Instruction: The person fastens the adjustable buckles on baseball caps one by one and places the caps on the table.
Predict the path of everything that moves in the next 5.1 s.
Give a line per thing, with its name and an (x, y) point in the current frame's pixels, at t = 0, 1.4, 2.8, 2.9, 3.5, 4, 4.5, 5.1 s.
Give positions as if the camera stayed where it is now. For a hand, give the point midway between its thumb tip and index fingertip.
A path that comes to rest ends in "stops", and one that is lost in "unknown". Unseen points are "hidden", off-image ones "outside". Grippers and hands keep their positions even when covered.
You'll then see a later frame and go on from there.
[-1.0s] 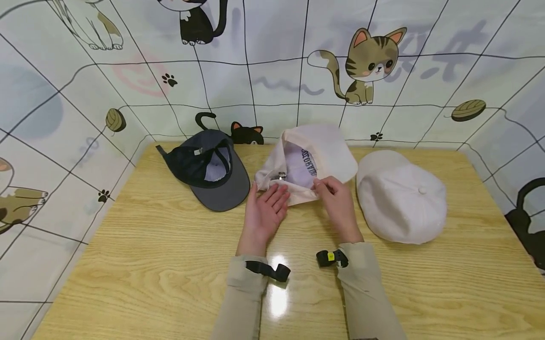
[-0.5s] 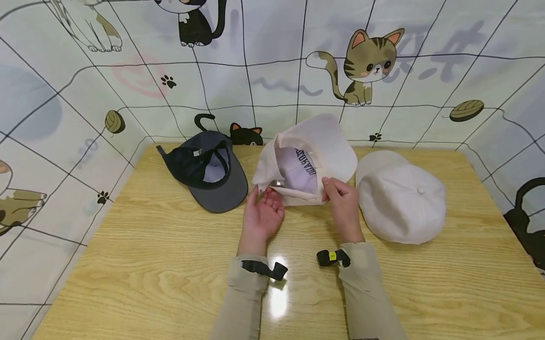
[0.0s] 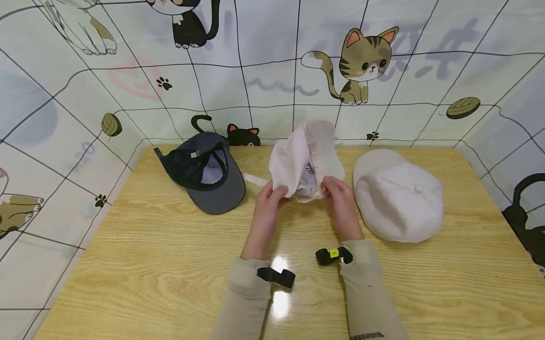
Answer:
pale pink baseball cap: (305, 162) (306, 167) (331, 162) (331, 159) (326, 151) (326, 171) (321, 151) (304, 166)
left hand: (291, 183) (293, 181) (267, 182) (260, 184) (235, 197) (299, 202) (281, 178) (269, 178)
right hand: (328, 183) (326, 169) (366, 157) (368, 156) (368, 157) (368, 158) (354, 159) (338, 166)

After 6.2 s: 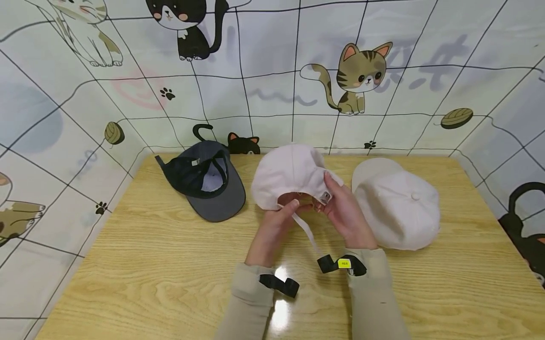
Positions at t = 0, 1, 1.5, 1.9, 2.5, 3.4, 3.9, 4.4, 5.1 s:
pale pink baseball cap: (291, 173) (284, 174) stops
left hand: (302, 194) (292, 192) (289, 189) (287, 187) (288, 186) (280, 182) (281, 182) (287, 186) (287, 186)
right hand: (325, 177) (319, 194) (301, 200) stops

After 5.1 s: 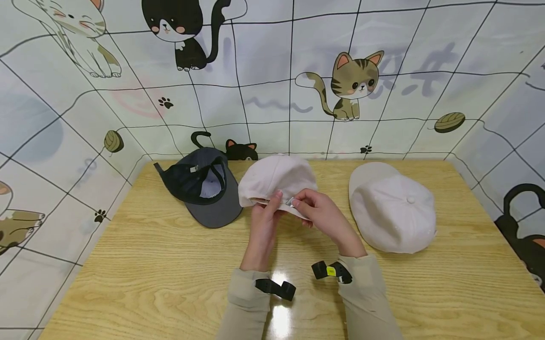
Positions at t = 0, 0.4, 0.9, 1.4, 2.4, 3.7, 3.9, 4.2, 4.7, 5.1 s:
pale pink baseball cap: (278, 178) (278, 179) (279, 179) (279, 179) (279, 178) (278, 170) (279, 170) (281, 167) (284, 169) (284, 172)
left hand: (283, 191) (283, 190) (283, 194) (281, 202) (282, 202) (264, 195) (257, 194) (273, 194) (316, 221) (328, 240)
right hand: (296, 204) (296, 204) (297, 205) (297, 204) (297, 206) (310, 191) (312, 189) (313, 187) stops

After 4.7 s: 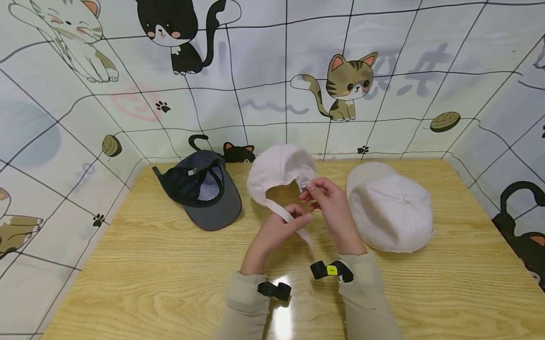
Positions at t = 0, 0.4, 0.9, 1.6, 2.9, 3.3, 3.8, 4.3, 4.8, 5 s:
pale pink baseball cap: (280, 170) (281, 173) (279, 173) (276, 177) (274, 180) stops
left hand: (312, 221) (325, 240) (318, 224) (291, 197) (286, 199) (285, 198) (288, 199) stops

